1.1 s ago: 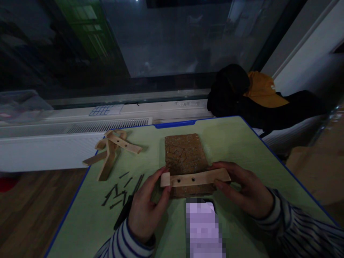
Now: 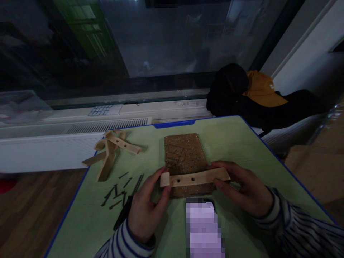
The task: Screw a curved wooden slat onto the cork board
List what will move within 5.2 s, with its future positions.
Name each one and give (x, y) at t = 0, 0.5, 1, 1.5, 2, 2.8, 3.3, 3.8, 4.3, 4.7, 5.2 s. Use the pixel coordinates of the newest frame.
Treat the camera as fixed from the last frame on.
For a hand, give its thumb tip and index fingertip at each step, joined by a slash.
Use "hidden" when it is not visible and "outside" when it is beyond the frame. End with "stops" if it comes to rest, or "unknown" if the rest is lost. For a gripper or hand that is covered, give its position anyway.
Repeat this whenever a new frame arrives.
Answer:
curved wooden slat with two holes: (195, 178) (195, 178) (195, 180) (195, 180) (195, 180) (195, 180) (195, 180) (195, 180) (195, 180) (195, 180) (186, 176)
small dark screw: hidden hidden hidden hidden hidden hidden (100, 218) (93, 227) (141, 243) (158, 211) (172, 185)
left hand: (167, 186)/(164, 169) (167, 187)/(164, 168) (134, 188)/(127, 171) (74, 232)/(78, 219) (84, 251)/(96, 239) (96, 224)/(106, 217) (91, 225)/(100, 219) (87, 240)/(97, 226) (134, 247)/(140, 241) (139, 209)/(145, 197) (159, 198)/(156, 173)
right hand: (217, 181)/(211, 165) (218, 182)/(213, 162) (238, 166)/(235, 148) (273, 209)/(262, 194) outside (117, 238)/(114, 223) unknown

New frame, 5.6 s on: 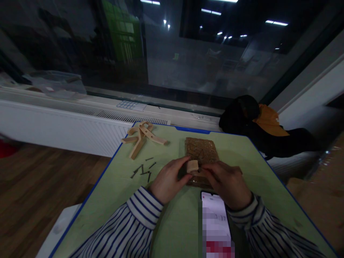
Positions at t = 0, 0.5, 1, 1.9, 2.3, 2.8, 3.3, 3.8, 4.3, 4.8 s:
left hand: (189, 176)/(191, 157) (190, 173)/(192, 159) (189, 174)/(191, 160) (189, 174)/(191, 160) (190, 174)/(192, 160) (190, 174)/(192, 161) (190, 174)/(192, 160) (190, 174)/(192, 160) (191, 175)/(192, 158) (163, 159)/(162, 159)
right hand: (206, 169)/(202, 168) (204, 171)/(201, 172) (202, 173)/(199, 174) (203, 173)/(198, 174) (202, 173)/(198, 170) (203, 173)/(199, 172) (203, 173)/(199, 170) (203, 173)/(198, 170) (204, 173)/(199, 169) (216, 172)/(211, 168)

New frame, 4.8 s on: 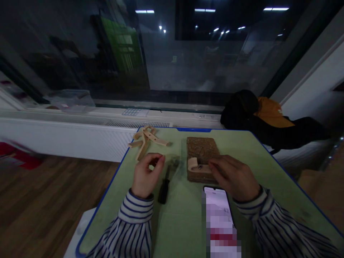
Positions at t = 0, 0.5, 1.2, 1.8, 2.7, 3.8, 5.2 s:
black-handled screwdriver: (166, 185) (167, 186) (157, 185) (220, 156) (213, 144) (208, 153) (207, 152)
left hand: (164, 159)/(163, 158) (165, 196)/(158, 194) (156, 190)/(151, 185) (231, 160)/(226, 153) (194, 175)/(190, 154) (194, 170)/(192, 157) (195, 170)/(193, 158)
right hand: (212, 166)/(208, 163) (220, 180)/(215, 177) (233, 189)/(225, 186) (223, 179)/(214, 164) (213, 150)/(213, 128) (210, 158)/(208, 144) (208, 157)/(206, 143)

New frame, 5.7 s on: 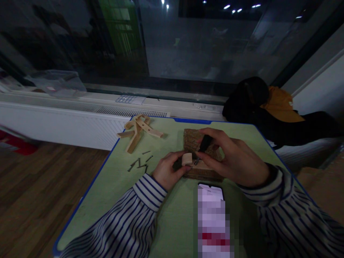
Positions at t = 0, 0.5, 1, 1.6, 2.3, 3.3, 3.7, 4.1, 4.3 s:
right hand: (201, 154)/(199, 131) (201, 156)/(194, 138) (203, 155)/(195, 136) (201, 155)/(200, 136) (204, 154)/(196, 138) (203, 155)/(194, 135) stops

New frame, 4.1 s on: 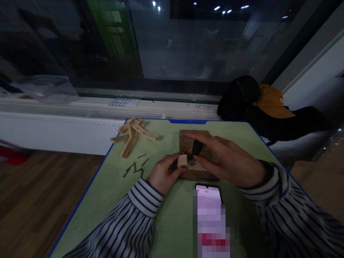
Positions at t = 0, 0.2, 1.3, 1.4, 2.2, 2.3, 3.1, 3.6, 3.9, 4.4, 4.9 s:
right hand: (198, 156)/(187, 135) (198, 156)/(189, 135) (198, 157)/(187, 140) (198, 156)/(188, 139) (196, 157)/(190, 137) (196, 157)/(189, 136) (197, 157)/(188, 140) (197, 159)/(190, 139) (200, 158)/(191, 135) (201, 156)/(190, 142) (202, 157)/(191, 139)

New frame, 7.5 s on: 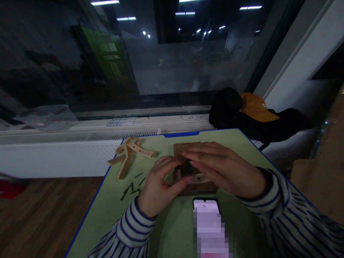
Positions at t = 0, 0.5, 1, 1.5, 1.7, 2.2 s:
right hand: (196, 165)/(183, 158) (192, 168)/(180, 161) (189, 168)/(181, 161) (187, 167)/(175, 157) stops

